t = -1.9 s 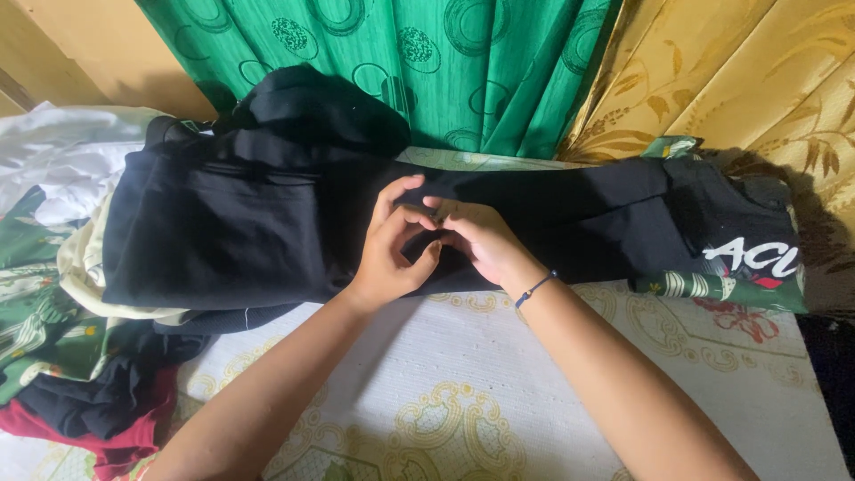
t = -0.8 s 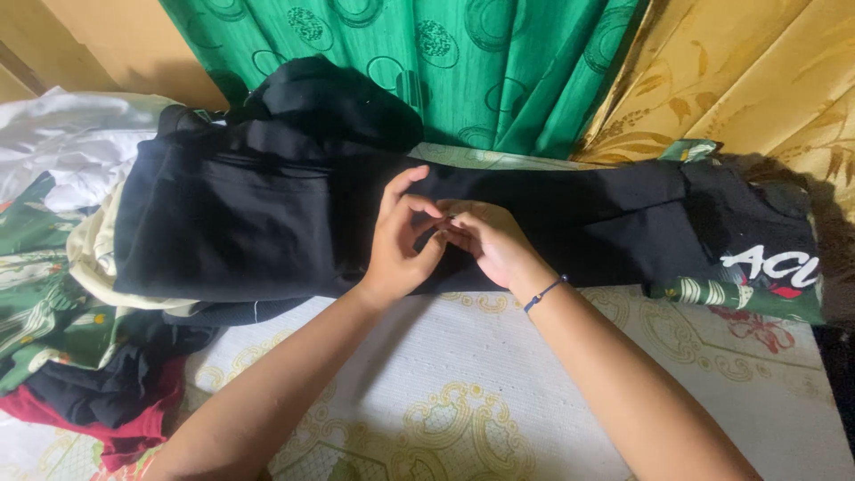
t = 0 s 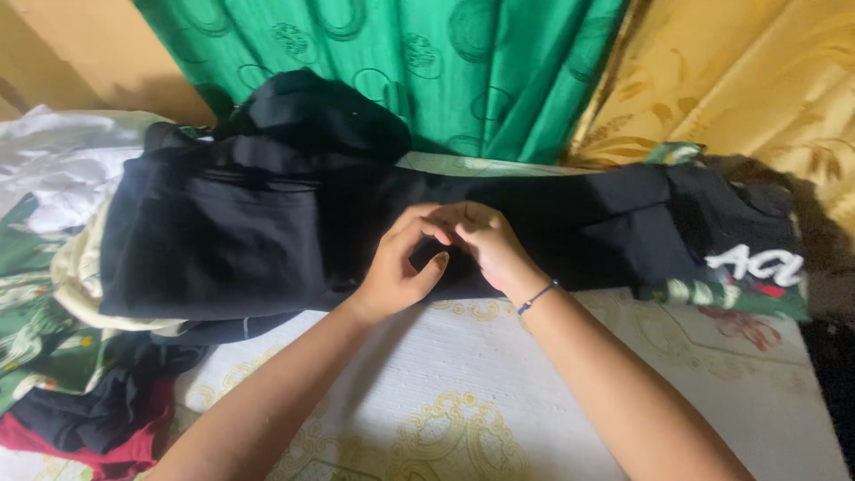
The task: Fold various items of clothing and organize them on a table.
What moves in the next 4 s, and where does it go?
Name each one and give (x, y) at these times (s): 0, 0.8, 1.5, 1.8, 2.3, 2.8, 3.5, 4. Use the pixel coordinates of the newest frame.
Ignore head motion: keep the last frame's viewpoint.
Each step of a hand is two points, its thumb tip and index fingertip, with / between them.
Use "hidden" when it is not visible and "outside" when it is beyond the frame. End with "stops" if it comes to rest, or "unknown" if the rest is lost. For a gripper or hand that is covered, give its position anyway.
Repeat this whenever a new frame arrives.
black trousers: (354, 235) (380, 234) (388, 234) (390, 235) (381, 241) (319, 246) stops
left hand: (443, 258)/(444, 242) (462, 258)/(453, 249) (455, 257)/(453, 248) (470, 273)/(482, 244) (494, 311)/(508, 266) (389, 209)/(407, 212) (398, 251)/(412, 213) (413, 245)/(410, 209)
right hand: (457, 221)/(443, 215) (666, 238)/(687, 231) (676, 253)/(703, 239) (661, 256)/(704, 249) (654, 244)/(692, 223) (407, 298)/(385, 274) (495, 277)/(453, 247) (494, 280)/(460, 250)

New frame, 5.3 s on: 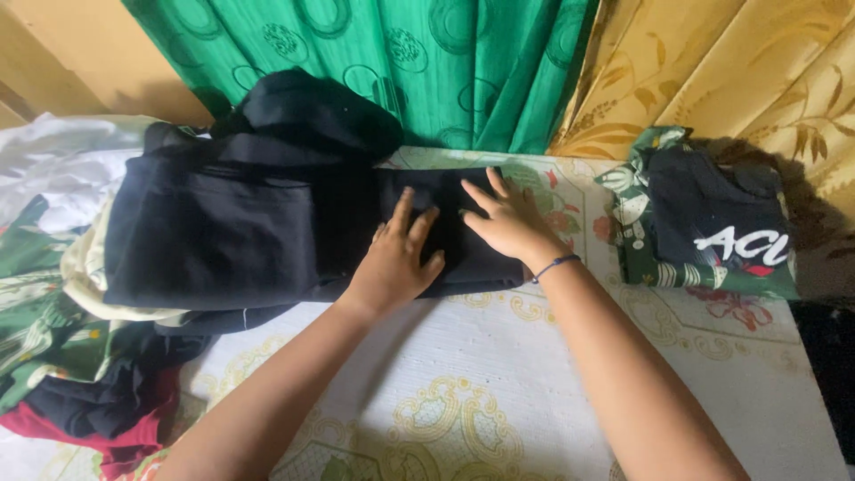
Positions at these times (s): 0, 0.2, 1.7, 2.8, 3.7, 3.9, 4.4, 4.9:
black trousers: (321, 234) (313, 237) (557, 212) (482, 245) (451, 261) (441, 259) (457, 255) (454, 256)
left hand: (442, 257)/(438, 209) (416, 238)/(404, 200) (508, 308)/(533, 245) (435, 234)/(441, 223) (385, 270)/(390, 208) (390, 274)/(394, 213) (389, 270)/(386, 212) (384, 273)/(382, 213)
right hand: (466, 219)/(464, 182) (477, 214)/(472, 182) (744, 101)/(739, 100) (525, 158)/(527, 134) (450, 225)/(457, 188) (444, 265)/(445, 214) (486, 291)/(484, 226) (482, 276)/(488, 215)

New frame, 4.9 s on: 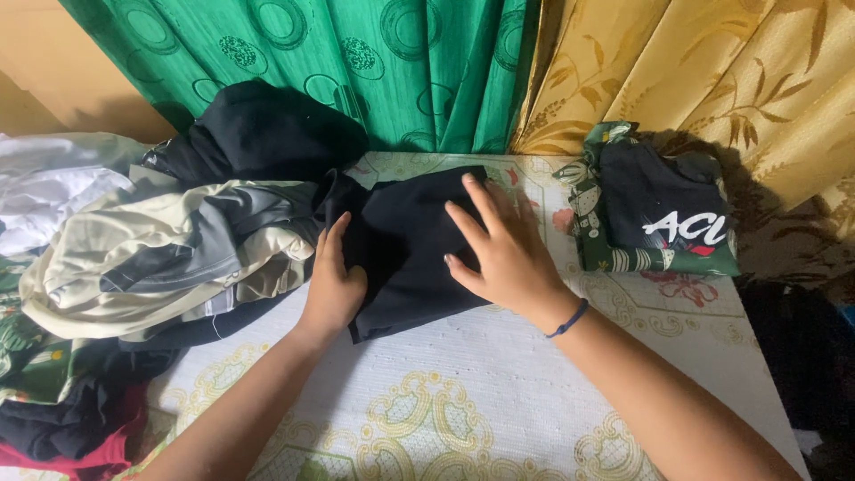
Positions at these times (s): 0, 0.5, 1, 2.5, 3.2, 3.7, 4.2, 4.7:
black trousers: (417, 251) (417, 252) (416, 251) (408, 205) (497, 209) (496, 207) (490, 206) (501, 206)
left hand: (351, 272)/(346, 214) (353, 257)/(340, 219) (345, 277)/(361, 255) (376, 169)/(400, 171) (429, 219)/(424, 184) (432, 217)/(401, 186) (434, 167)/(400, 140) (443, 163)/(438, 139)
right hand: (444, 269)/(447, 210) (434, 293)/(425, 245) (434, 290)/(426, 243) (447, 256)/(477, 182) (549, 189)/(583, 166) (556, 187)/(565, 157) (541, 148)/(572, 142) (586, 137)/(616, 112)

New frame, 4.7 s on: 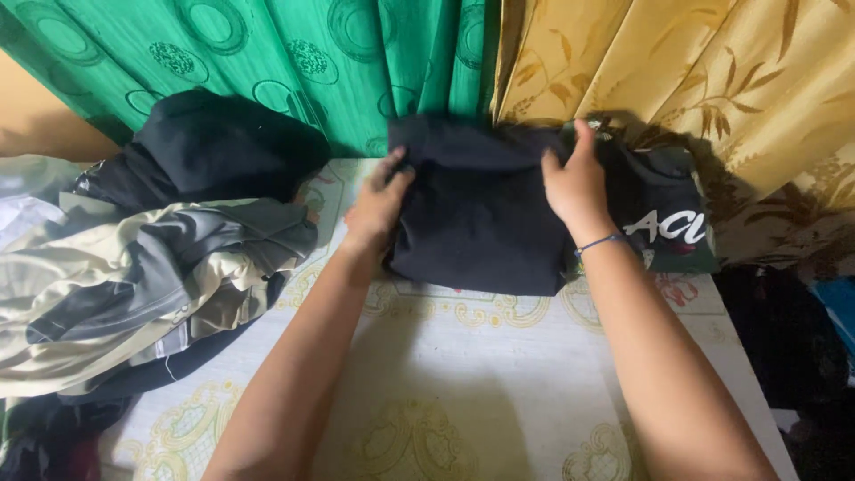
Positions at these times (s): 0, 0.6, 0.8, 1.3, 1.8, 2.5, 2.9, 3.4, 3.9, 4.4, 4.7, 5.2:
black trousers: (474, 210) (482, 201) (483, 204) (479, 224) (487, 226) (485, 226) (493, 231) (484, 220) (489, 219) (491, 219) (458, 193) (443, 122)
left hand: (410, 168)/(403, 144) (425, 219)/(395, 173) (423, 233)/(410, 176) (422, 160)/(390, 140) (411, 146)/(401, 135) (429, 179)/(423, 189) (442, 208)/(438, 208) (377, 172)/(362, 152) (417, 180)/(416, 214) (442, 216)/(415, 225) (445, 168)/(432, 160) (369, 113)/(362, 62)
right hand: (556, 135)/(585, 107) (476, 301)/(438, 231) (496, 281)/(446, 241) (510, 169)/(507, 139) (543, 144)/(546, 141) (537, 168)/(554, 151) (534, 171)/(550, 148) (549, 145)/(569, 130) (542, 158)/(552, 138) (540, 160)/(542, 143) (523, 152)/(528, 126) (553, 105)/(496, 107)

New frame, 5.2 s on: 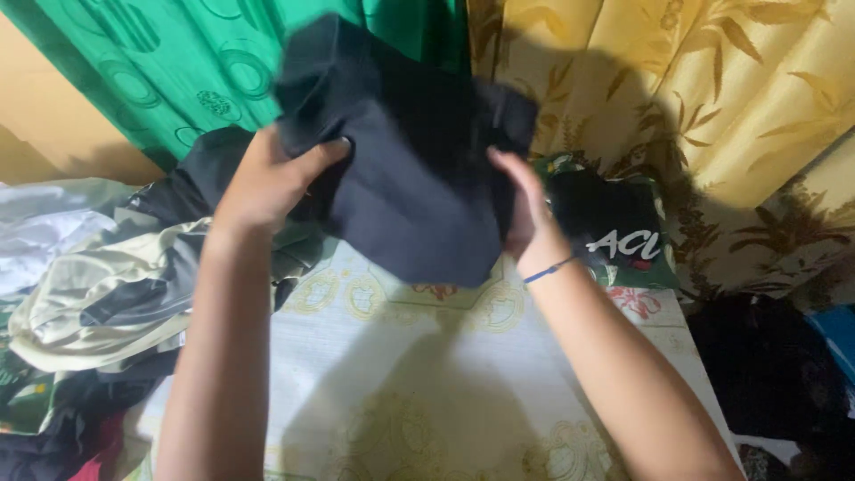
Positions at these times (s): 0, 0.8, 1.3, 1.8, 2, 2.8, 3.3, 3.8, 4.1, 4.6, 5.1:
black trousers: (407, 160) (431, 255) (425, 194) (420, 252) (418, 255) (430, 253) (425, 252) (423, 253) (422, 253) (414, 254) (413, 255)
left hand: (345, 153)/(343, 116) (398, 207)/(415, 215) (316, 203)/(301, 151) (268, 231)/(272, 193) (295, 215)/(292, 183) (384, 247)/(382, 221) (399, 261)/(381, 221) (401, 260)/(380, 216) (401, 260)/(381, 217) (301, 224)/(297, 188) (304, 216)/(272, 208)
right hand: (497, 148)/(457, 148) (416, 201)/(452, 242) (550, 154)/(538, 158) (576, 182)/(582, 174) (519, 172)/(503, 132) (470, 236)/(445, 222) (447, 254)/(443, 225) stops

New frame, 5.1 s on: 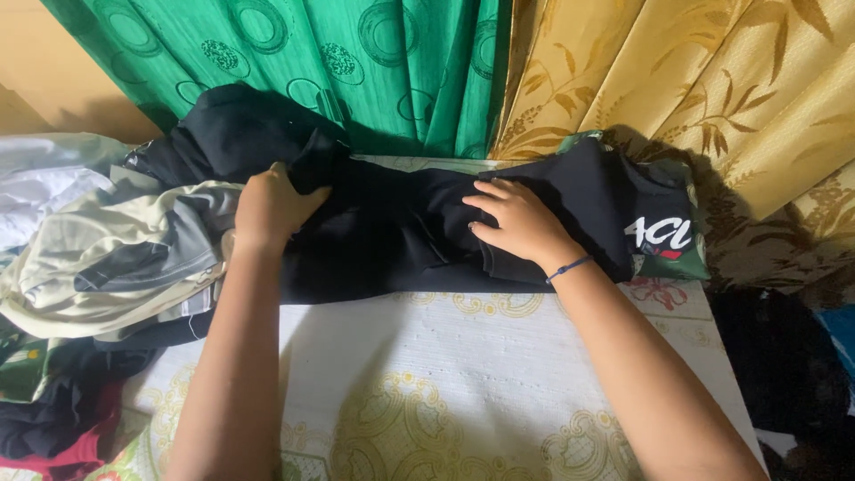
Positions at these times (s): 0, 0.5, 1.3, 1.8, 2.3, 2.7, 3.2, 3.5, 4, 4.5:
black trousers: (434, 230) (436, 229) (431, 231) (432, 233) (430, 236) (436, 232) (460, 226) (457, 228) (477, 231) (422, 198)
left hand: (322, 182)/(287, 173) (283, 165)/(263, 145) (286, 174)/(273, 153) (287, 177)/(274, 157) (303, 143)/(278, 128) (303, 118)/(279, 114) (433, 218)/(428, 188) (385, 209)/(380, 182) (350, 218)/(328, 210) (153, 102)/(134, 101)
right hand: (473, 228)/(466, 201) (474, 228)/(467, 202) (472, 242)/(454, 218) (472, 251)/(454, 216) (470, 242)/(453, 216) (477, 238)/(463, 213) (506, 263)/(503, 216) (555, 222)/(567, 221) (687, 154)/(663, 141) (731, 174)/(736, 129)

